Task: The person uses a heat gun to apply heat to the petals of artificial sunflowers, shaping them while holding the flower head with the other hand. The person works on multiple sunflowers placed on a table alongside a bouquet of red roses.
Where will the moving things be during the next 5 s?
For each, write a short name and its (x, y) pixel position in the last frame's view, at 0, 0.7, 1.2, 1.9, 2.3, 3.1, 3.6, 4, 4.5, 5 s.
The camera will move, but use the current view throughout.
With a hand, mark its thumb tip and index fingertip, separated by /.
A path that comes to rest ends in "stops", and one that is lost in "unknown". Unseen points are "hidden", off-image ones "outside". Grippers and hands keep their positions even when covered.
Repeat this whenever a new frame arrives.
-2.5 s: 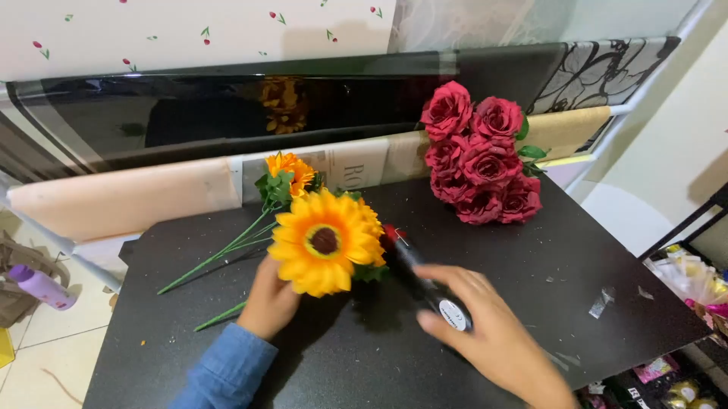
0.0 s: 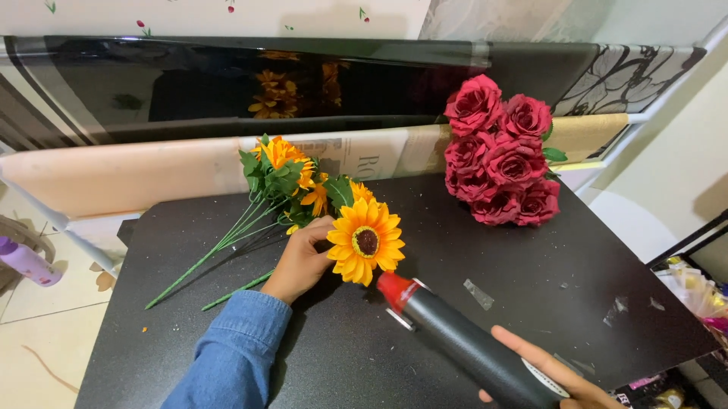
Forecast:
black heat gun with red nozzle: (472, 347) (474, 332) (471, 305) (487, 285) (489, 294) (485, 304) (486, 302) (486, 300) (491, 300) (484, 309)
right hand: outside/(500, 333) (514, 392)/(489, 315) (528, 348)/(514, 299) (544, 327)/(517, 275) (553, 334)/(519, 284) (549, 337)/(513, 291) (551, 337)/(516, 292) (548, 335)/(514, 291) (554, 337)/(521, 290) (545, 350)/(512, 301)

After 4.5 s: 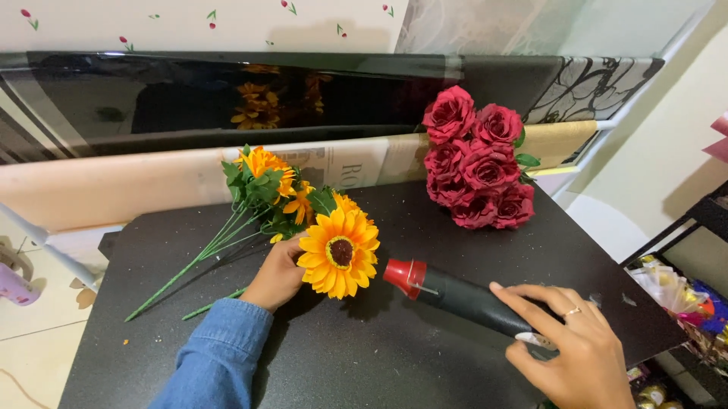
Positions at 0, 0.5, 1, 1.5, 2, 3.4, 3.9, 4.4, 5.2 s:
black heat gun with red nozzle: (469, 300) (462, 310) (459, 312) (449, 304) (456, 288) (463, 284) (457, 296) (462, 291) (460, 302)
left hand: (334, 265)/(339, 250) (333, 264)/(341, 247) (331, 259)/(339, 245) (332, 243)/(332, 238) (328, 249)/(329, 234) (331, 253)/(332, 246) (327, 257)/(331, 249) (326, 256)/(332, 246) (333, 265)/(335, 251)
right hand: (528, 334)/(495, 289) (521, 347)/(488, 300) (516, 349)/(485, 298) (497, 348)/(474, 288) (500, 344)/(480, 280) (509, 336)/(484, 278) (510, 337)/(479, 280) (512, 336)/(481, 279) (515, 340)/(483, 285)

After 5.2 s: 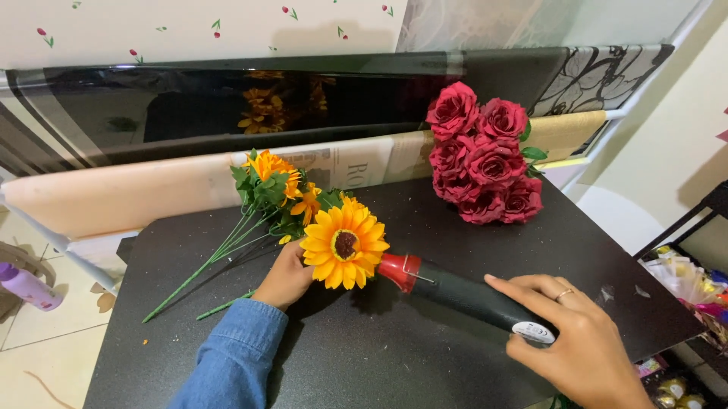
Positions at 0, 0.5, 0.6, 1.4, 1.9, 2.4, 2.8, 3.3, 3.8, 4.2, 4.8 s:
black heat gun with red nozzle: (466, 297) (466, 309) (468, 294) (479, 297) (452, 299) (469, 302) (480, 291) (472, 306) stops
artificial sunflower bunch: (333, 242) (334, 246) (334, 248) (337, 254) (341, 257) (343, 254) (343, 255) (343, 254) (342, 254) (342, 249) (342, 247)
right hand: (523, 333)/(489, 280) (523, 341)/(488, 287) (525, 337)/(492, 282) (534, 342)/(499, 284) (514, 337)/(473, 284) (531, 340)/(491, 286) (541, 335)/(503, 276) (538, 344)/(495, 289) (539, 344)/(495, 288) (535, 348)/(492, 292) (536, 340)/(496, 286)

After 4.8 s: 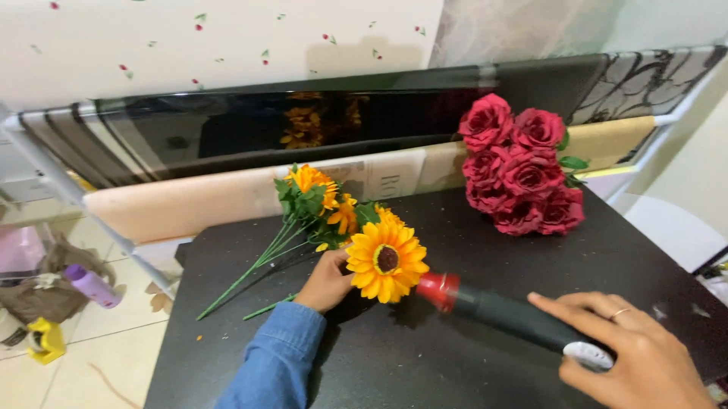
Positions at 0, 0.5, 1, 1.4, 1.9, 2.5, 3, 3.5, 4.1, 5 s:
black heat gun with red nozzle: (512, 318) (505, 326) (506, 323) (505, 328) (519, 305) (520, 321) (522, 311) (529, 323) (497, 332) (499, 330)
artificial sunflower bunch: (375, 256) (372, 253) (372, 253) (371, 250) (368, 261) (369, 275) (376, 276) (377, 270) stops
left hand: (379, 274)/(382, 259) (378, 275)/(380, 260) (376, 273)/(378, 259) (374, 270)/(377, 259) (375, 278)/(371, 275) (376, 284)/(368, 287) (382, 288)/(372, 287) (383, 282)/(382, 278) stops
right hand: (577, 356)/(533, 298) (573, 361)/(528, 303) (569, 362)/(528, 304) (566, 367)/(528, 306) (578, 351)/(538, 292) (590, 357)/(538, 300) (594, 346)/(542, 292) (601, 361)/(551, 304) (572, 370)/(517, 313) (577, 370)/(521, 311)

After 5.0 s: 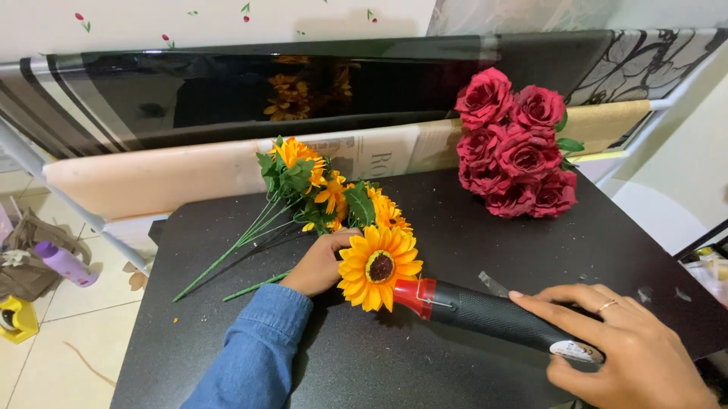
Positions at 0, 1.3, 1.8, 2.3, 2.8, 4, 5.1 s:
black heat gun with red nozzle: (491, 316) (507, 311) (504, 323) (510, 304) (493, 322) (456, 340) (460, 334)
artificial sunflower bunch: (369, 252) (367, 249) (366, 246) (366, 242) (365, 236) (366, 228) (365, 228)
left hand: (375, 264)/(373, 260) (374, 264)/(379, 253) (371, 260)/(376, 250) (370, 258)/(374, 245) (367, 256)/(372, 239) (355, 232)/(357, 232) (356, 232)/(355, 233)
right hand: (567, 356)/(515, 297) (583, 352)/(534, 295) (579, 361)/(528, 302) (570, 356)/(531, 294) (554, 368)/(523, 304) outside/(487, 354) (489, 402)/(493, 344)

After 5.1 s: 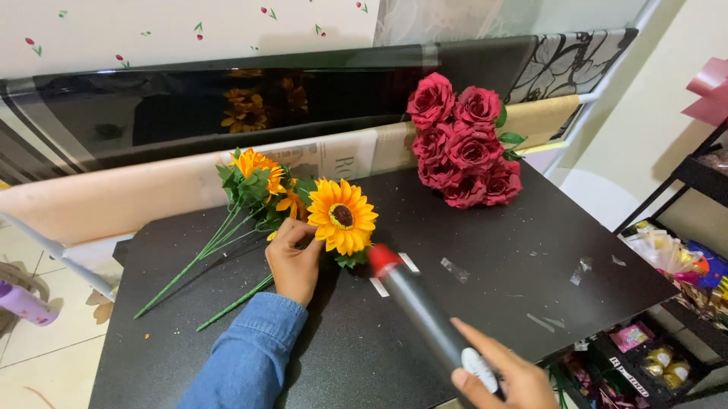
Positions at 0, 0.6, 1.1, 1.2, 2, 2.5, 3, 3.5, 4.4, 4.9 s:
black heat gun with red nozzle: (425, 316) (404, 322) (392, 321) (404, 314) (422, 309) (419, 311) (416, 313) (401, 316) (410, 302) (395, 309)
right hand: (455, 374)/(456, 321) (444, 381)/(436, 322) (437, 378)/(428, 319) (442, 371)/(438, 315) (454, 371)/(453, 316) (459, 370)/(451, 318) (458, 377)/(449, 323) (444, 370)/(437, 316) (453, 360)/(445, 308) (445, 365)/(433, 311)

